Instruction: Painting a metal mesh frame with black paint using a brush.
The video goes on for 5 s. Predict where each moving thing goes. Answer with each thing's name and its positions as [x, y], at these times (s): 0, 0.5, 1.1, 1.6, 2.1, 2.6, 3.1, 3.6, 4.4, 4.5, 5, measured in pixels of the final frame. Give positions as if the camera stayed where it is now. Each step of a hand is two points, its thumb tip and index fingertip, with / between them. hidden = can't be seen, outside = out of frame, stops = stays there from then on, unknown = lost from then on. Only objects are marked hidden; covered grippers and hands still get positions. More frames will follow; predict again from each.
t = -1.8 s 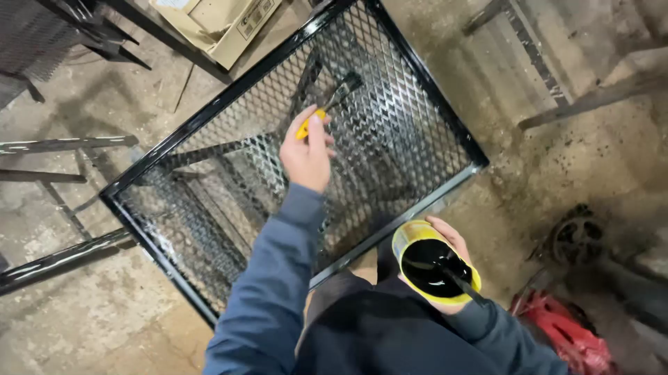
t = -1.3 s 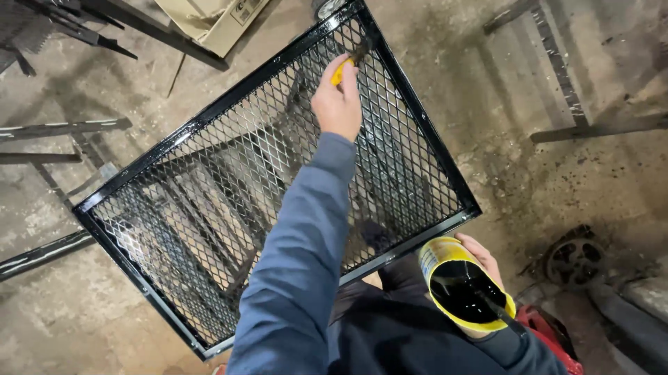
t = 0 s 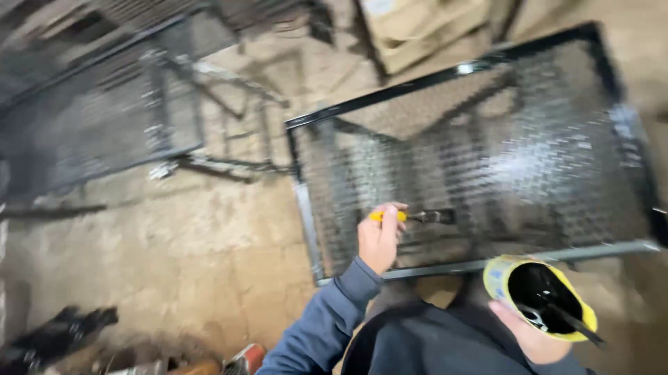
yellow-handled paintbrush: [411, 217] [297, 271] [269, 362] [294, 341] [278, 330] [234, 260] [283, 208] [292, 204] [303, 249] [299, 229] [287, 141]
yellow can of black paint with stir stick: [540, 298] [436, 310] [348, 299] [351, 303] [351, 299] [369, 303] [410, 309] [408, 306] [413, 309] [413, 310] [420, 315]
left hand: [391, 208]/[404, 209] [278, 283]/[284, 269] [269, 363]/[266, 353] [297, 345]/[293, 334] [274, 333]/[271, 321] [204, 269]/[217, 259] [285, 208]/[283, 203] [296, 205]/[294, 198] [310, 248]/[309, 246] [308, 226]/[299, 231] [294, 137]/[289, 135]
right hand: [493, 309]/[526, 269] [404, 330]/[417, 293] [343, 321]/[357, 265] [343, 324]/[358, 267] [344, 323]/[359, 266] [351, 323]/[372, 269] [378, 322]/[415, 276] [380, 321]/[414, 274] [383, 321]/[418, 276] [380, 322]/[417, 277] [387, 324]/[426, 285]

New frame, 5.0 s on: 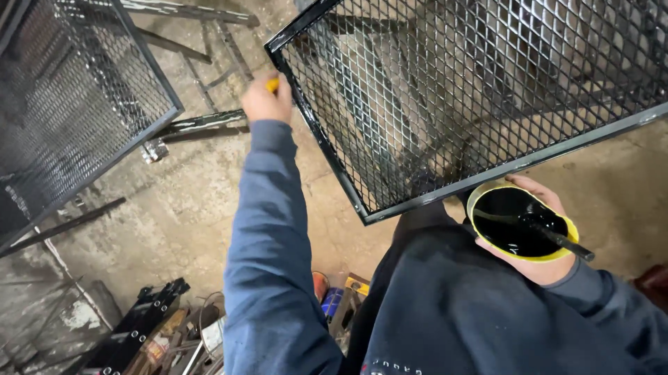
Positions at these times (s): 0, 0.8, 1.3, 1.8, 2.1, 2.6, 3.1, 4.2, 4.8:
yellow-handled paintbrush: [278, 86] [298, 109] [285, 86] [340, 198] [300, 150] [337, 214] [325, 150] [338, 236] [445, 280]
yellow can of black paint with stir stick: [521, 221] [495, 223] [494, 228] [478, 226] [482, 222] [483, 221] [491, 218] [467, 217] [461, 217]
left hand: [283, 77]/[277, 79] [306, 106]/[286, 108] [294, 89]/[280, 90] [342, 202]/[339, 199] [308, 148]/[303, 156] [345, 214]/[341, 206] [330, 152]/[319, 159] [326, 251]/[326, 233] [450, 274]/[455, 269]
right hand: [481, 244]/[517, 183] [464, 246]/[489, 182] [462, 244]/[490, 189] [453, 248]/[476, 185] [457, 248]/[477, 182] [455, 246]/[475, 181] [456, 247]/[485, 182] [455, 240]/[465, 176] [451, 238]/[467, 174]

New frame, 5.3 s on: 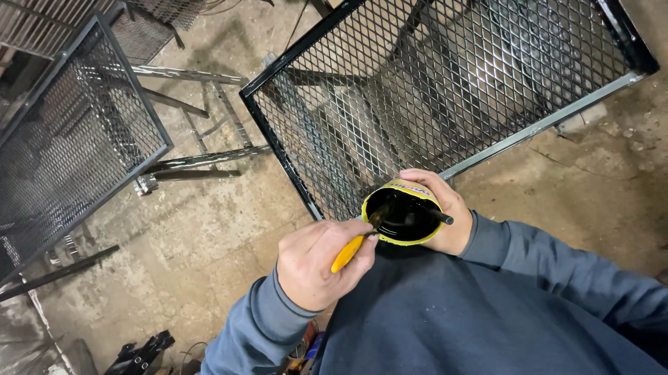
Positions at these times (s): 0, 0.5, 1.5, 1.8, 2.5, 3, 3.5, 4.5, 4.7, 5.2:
yellow-handled paintbrush: [361, 239] [253, 251] [316, 213] [315, 207] [322, 228] [290, 170] [333, 208] [316, 180] [315, 176] [329, 229]
yellow can of black paint with stir stick: [402, 213] [413, 203] [421, 206] [423, 206] [425, 205] [431, 206] [433, 206] stops
left hand: [370, 238]/[364, 227] [243, 254]/[241, 253] [325, 207]/[316, 214] [323, 202]/[314, 210] [329, 222]/[321, 217] [297, 163]/[292, 170] [336, 212]/[332, 209] [318, 183]/[314, 182] [313, 179]/[308, 180] [328, 230]/[332, 220]
right hand: [397, 229]/[403, 175] [398, 231]/[405, 173] [403, 234]/[409, 175] [404, 234]/[411, 175] [406, 233]/[414, 174] [408, 233]/[421, 175] [409, 233]/[425, 174] stops

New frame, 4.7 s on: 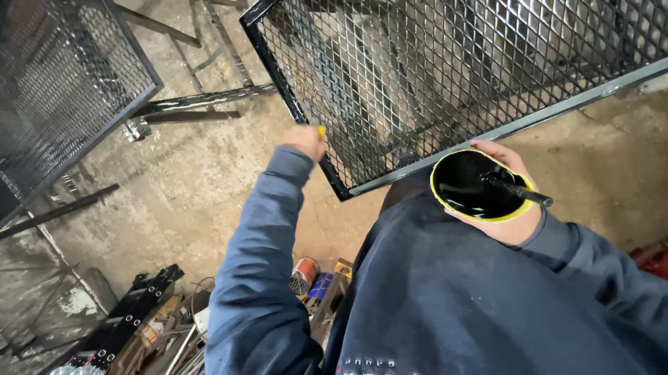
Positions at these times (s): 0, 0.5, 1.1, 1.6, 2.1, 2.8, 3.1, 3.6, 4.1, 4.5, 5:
yellow-handled paintbrush: [323, 134] [340, 194] [328, 180] [292, 114] [350, 229] [319, 179] [268, 103] [359, 198] [304, 182] [365, 333] [397, 297]
yellow can of black paint with stir stick: [481, 185] [483, 182] [489, 180] [489, 179] [490, 181] [504, 184] [507, 185] [506, 181] [491, 196] [445, 207] [442, 218]
left hand: [321, 138]/[315, 138] [338, 196]/[342, 185] [333, 182]/[332, 178] [297, 115]/[284, 117] [345, 239]/[351, 225] [319, 177]/[319, 176] [273, 101]/[269, 96] [352, 208]/[358, 191] [304, 189]/[300, 172] [367, 327]/[349, 320] [416, 301]/[398, 292]
right hand: [449, 214]/[480, 146] [451, 213]/[477, 144] [453, 210]/[479, 147] [454, 209]/[483, 145] [457, 211]/[479, 143] [465, 211]/[495, 150] [467, 211]/[497, 153] [467, 207]/[492, 151] [459, 225]/[473, 154] [438, 227]/[439, 165] [437, 241]/[435, 174]

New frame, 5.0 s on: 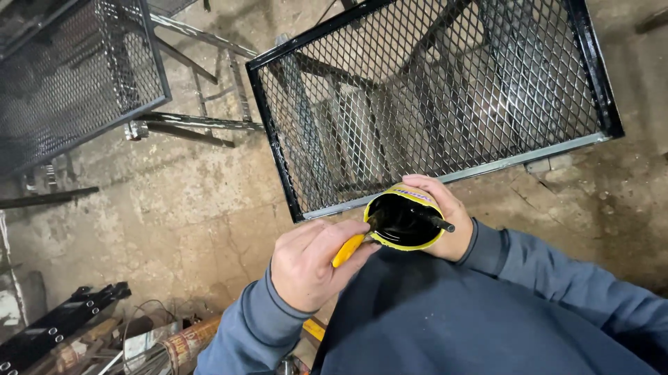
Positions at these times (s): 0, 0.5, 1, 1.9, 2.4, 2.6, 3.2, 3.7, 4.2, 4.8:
yellow-handled paintbrush: [360, 237] [333, 228] [314, 206] [355, 205] [343, 215] [331, 221] [310, 234] [347, 243] [341, 224] [318, 227]
yellow can of black paint with stir stick: [405, 218] [418, 211] [455, 203] [460, 197] [471, 192] [475, 190] [480, 193] [464, 184] [461, 184] [470, 181]
left hand: [374, 248]/[363, 227] [349, 243]/[331, 224] [307, 203]/[310, 203] [357, 202]/[350, 204] [346, 210]/[343, 213] [331, 214]/[327, 220] [315, 228]/[313, 235] [354, 244]/[346, 237] [343, 220]/[347, 222] [320, 222]/[321, 234]
right hand: [398, 238]/[405, 180] [405, 234]/[416, 176] [426, 229]/[446, 177] [435, 225]/[451, 169] [453, 225]/[454, 164] [459, 222]/[459, 161] [466, 219]/[462, 161] [452, 210]/[444, 157] [452, 211]/[440, 160] [457, 216]/[450, 158]

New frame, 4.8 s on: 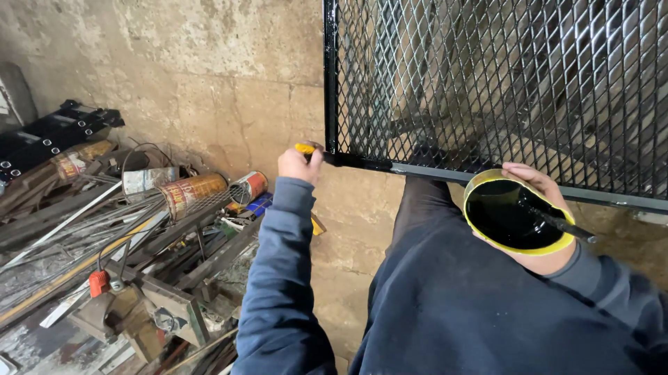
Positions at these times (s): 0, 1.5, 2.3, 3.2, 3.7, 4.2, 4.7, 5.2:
yellow-handled paintbrush: [318, 154] [361, 160] [413, 187] [354, 157] [329, 150] [329, 143] [383, 223] [573, 347]
yellow can of black paint with stir stick: [517, 214] [523, 214] [525, 214] [532, 216] [543, 217] [543, 216] [534, 228] [531, 236]
left hand: [323, 150]/[320, 163] [369, 158]/[365, 163] [416, 192]/[417, 183] [361, 155]/[357, 151] [332, 146]/[332, 146] [329, 144]/[328, 139] [368, 226]/[368, 202] [553, 345]/[606, 354]
right hand: [477, 240]/[511, 173] [478, 236]/[519, 174] [479, 231]/[523, 176] [488, 236]/[532, 174] [494, 235]/[547, 174] [492, 235]/[531, 183] [493, 244]/[555, 191] [499, 257]/[563, 201]

